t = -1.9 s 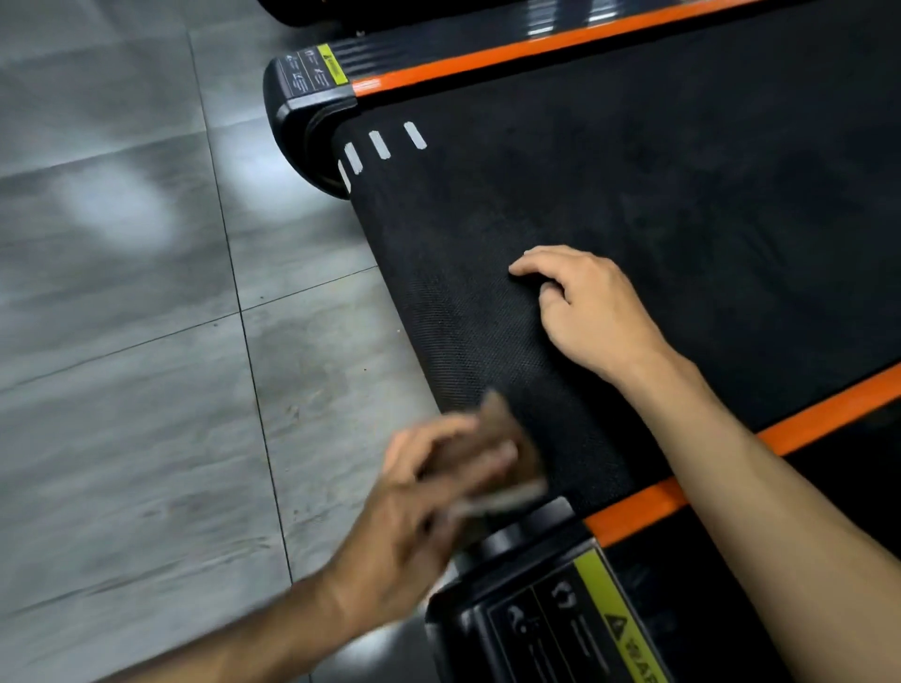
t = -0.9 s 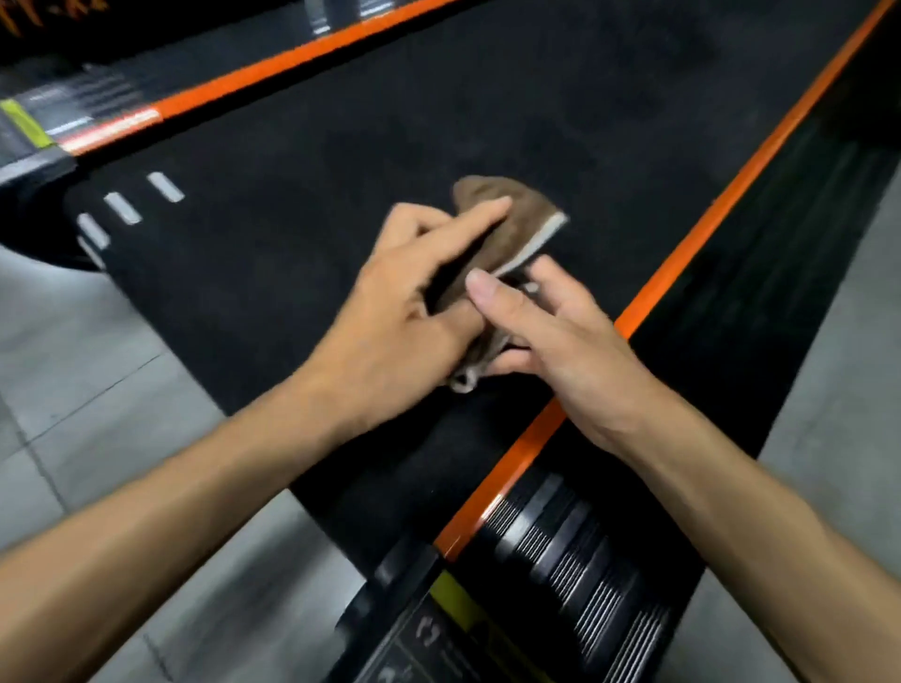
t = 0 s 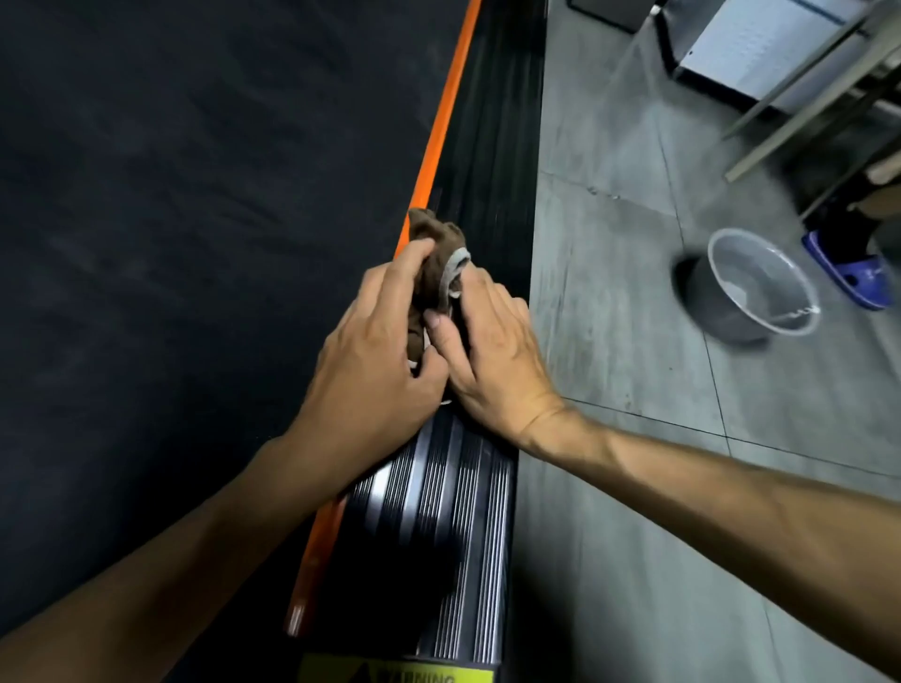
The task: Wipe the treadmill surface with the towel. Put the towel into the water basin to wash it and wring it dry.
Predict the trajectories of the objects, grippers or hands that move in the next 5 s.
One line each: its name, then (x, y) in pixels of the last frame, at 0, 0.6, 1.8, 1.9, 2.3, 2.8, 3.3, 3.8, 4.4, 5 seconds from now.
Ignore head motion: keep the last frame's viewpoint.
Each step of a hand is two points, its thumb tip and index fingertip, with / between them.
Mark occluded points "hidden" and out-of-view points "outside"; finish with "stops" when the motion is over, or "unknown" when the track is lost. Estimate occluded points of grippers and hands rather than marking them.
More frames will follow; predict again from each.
brown towel with white trim: (436, 268) (567, 284) (656, 388) (656, 390) (649, 413) (637, 447) (650, 456) (690, 466) (684, 497) (666, 500)
gray plastic basin: (755, 287) (755, 287) (784, 292) (782, 293) (770, 322) (744, 376) (715, 433) (673, 491) (697, 505) (676, 497)
left hand: (445, 340)/(436, 238) (585, 325)/(590, 244) (667, 372)/(660, 365) (669, 375)/(658, 368) (669, 398)/(645, 386) (640, 429)/(641, 429) (647, 439)/(658, 443) (698, 460)/(701, 448) (634, 479)/(607, 438) (608, 502)/(605, 481)
right hand: (437, 310)/(448, 268) (579, 274)/(553, 290) (754, 335)/(751, 318) (751, 334)/(747, 318) (737, 365)/(728, 354) (718, 434)/(698, 414) (687, 505)/(668, 472) (652, 627)/(638, 573) (756, 519)/(744, 495) (741, 454)/(745, 465)

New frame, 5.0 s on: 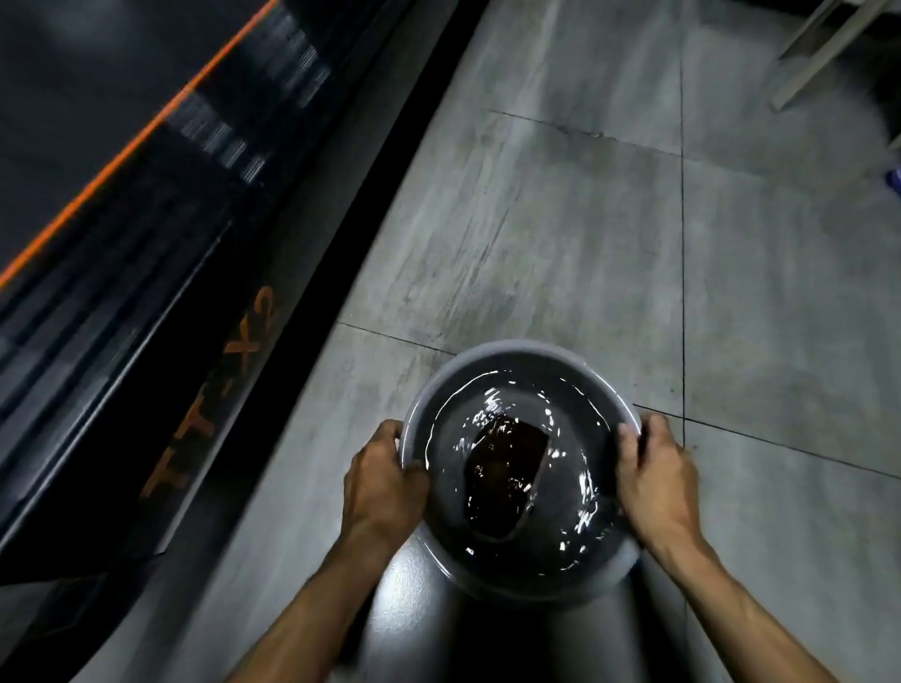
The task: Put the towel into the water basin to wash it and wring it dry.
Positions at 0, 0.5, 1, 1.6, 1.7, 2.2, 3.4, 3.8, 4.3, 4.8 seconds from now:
brown towel with white trim: (504, 472) (347, 489) hidden hidden hidden hidden hidden hidden hidden outside
gray plastic basin: (521, 470) (418, 479) hidden hidden hidden hidden hidden hidden hidden outside
left hand: (411, 462)/(414, 438) (174, 498)/(185, 448) unknown
right hand: (629, 425)/(636, 441) (605, 360)/(624, 388) outside/(34, 140) unknown

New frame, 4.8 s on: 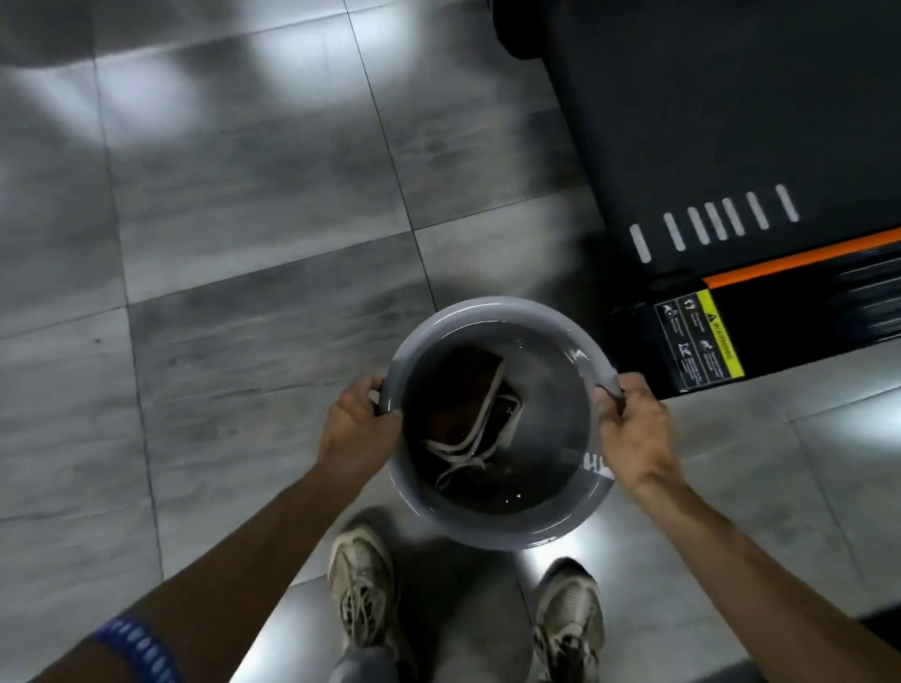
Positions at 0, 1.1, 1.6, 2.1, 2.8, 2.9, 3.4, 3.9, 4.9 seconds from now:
brown towel with white trim: (465, 408) (460, 402) (465, 388) (459, 398) (477, 388) (474, 393) (469, 398) (466, 383) (472, 393)
gray plastic basin: (501, 421) (478, 402) stops
left hand: (395, 414)/(396, 395) (415, 392)/(410, 371) (452, 404)/(454, 380) (455, 354)/(477, 373) (461, 368)/(464, 342) (455, 384)/(467, 343) (463, 360)/(480, 379) (461, 368)/(481, 364) (465, 386)/(468, 385)
right hand: (596, 386)/(603, 385) (546, 379)/(556, 367) (473, 398)/(486, 380) (465, 377)/(469, 389) (481, 386)/(486, 362) (474, 408)/(479, 378) (487, 395)/(467, 377) (449, 379)/(456, 354) (489, 398)/(474, 369)

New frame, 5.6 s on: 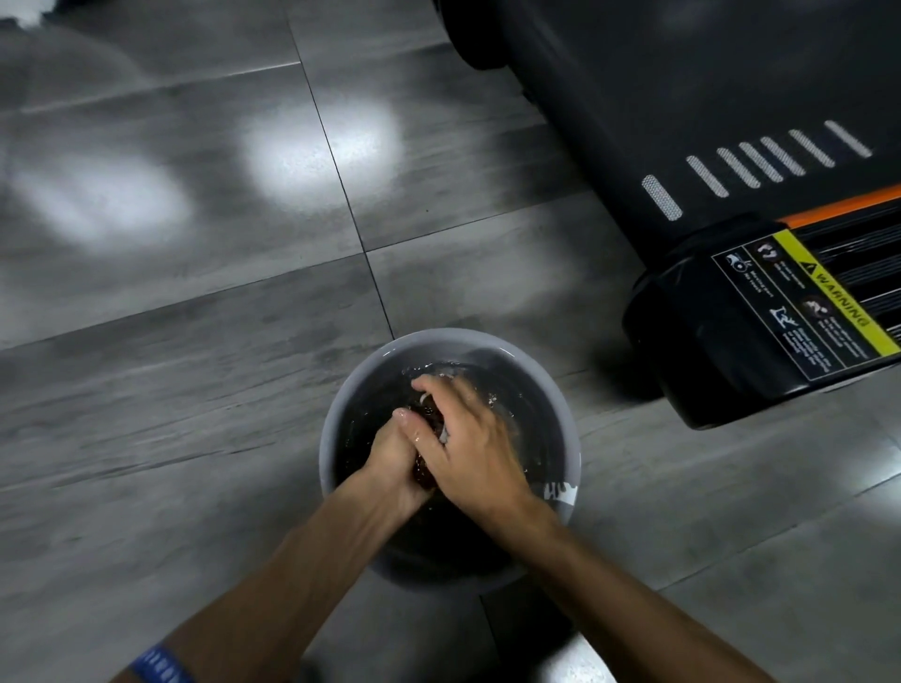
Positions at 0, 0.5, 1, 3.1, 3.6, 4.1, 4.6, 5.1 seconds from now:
brown towel with white trim: (428, 430) (446, 443) (433, 453) (431, 447) (446, 451) (458, 417) (467, 421) (461, 427)
right hand: (403, 413)/(413, 391) (459, 432)/(471, 414) (451, 432)/(427, 411) (422, 417)/(443, 438) (473, 482)/(460, 420) (477, 433)/(478, 396) (458, 449)/(461, 373) (479, 458)/(479, 413)

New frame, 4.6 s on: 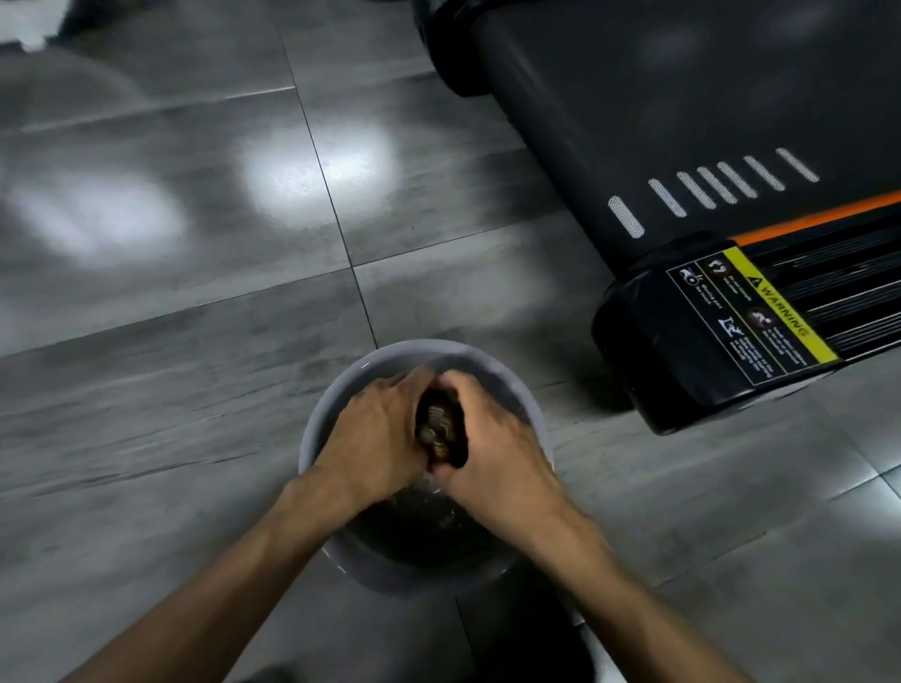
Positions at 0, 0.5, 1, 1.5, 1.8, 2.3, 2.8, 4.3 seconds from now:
brown towel with white trim: (441, 427) (434, 432) (454, 470) (436, 456) (434, 450) (429, 447) (469, 371) (572, 248)
left hand: (439, 439)/(443, 384) (465, 490)/(448, 389) (459, 487)/(474, 429) (418, 454)/(433, 417) (420, 439)/(427, 415) (429, 459)/(444, 430) (442, 372)/(483, 325) (557, 170)/(505, 168)
right hand: (431, 453)/(434, 381) (452, 463)/(451, 419) (454, 451)/(417, 466) (428, 488)/(429, 471) (433, 445)/(435, 444) (431, 423)/(429, 398) (433, 399)/(449, 355) (659, 119)/(615, 167)

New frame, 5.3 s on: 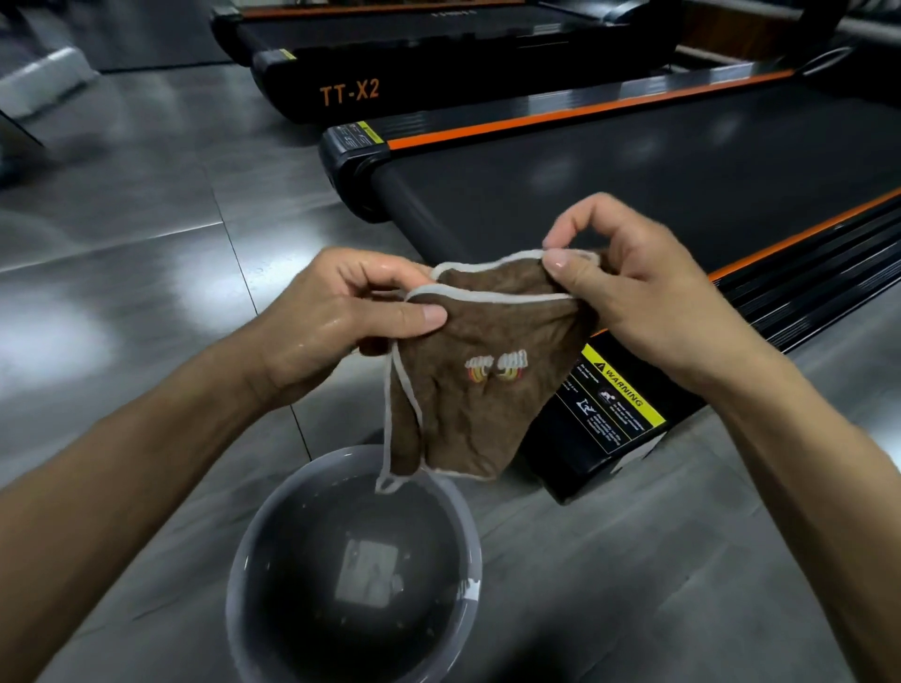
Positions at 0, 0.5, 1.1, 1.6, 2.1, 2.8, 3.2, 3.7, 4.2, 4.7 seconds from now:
brown towel with white trim: (479, 373) (510, 389) (555, 327) (593, 293) (589, 364) (579, 360) (604, 399) (598, 401) (570, 271) outside
left hand: (441, 326)/(449, 324) (446, 283)/(456, 267) (462, 249)/(474, 177) (535, 179)/(553, 163) (536, 362)/(549, 361) (527, 330)/(525, 315) (507, 403)/(543, 411) (565, 379)/(551, 364) (532, 223)/(536, 231) outside
right hand: (543, 257)/(545, 254) (575, 313)/(543, 289) (741, 260)/(765, 174) (685, 173)/(687, 154) (650, 360)/(631, 351) (622, 324)/(630, 314) (703, 389)/(680, 359) (614, 368)/(648, 360) (612, 256)/(590, 242) outside

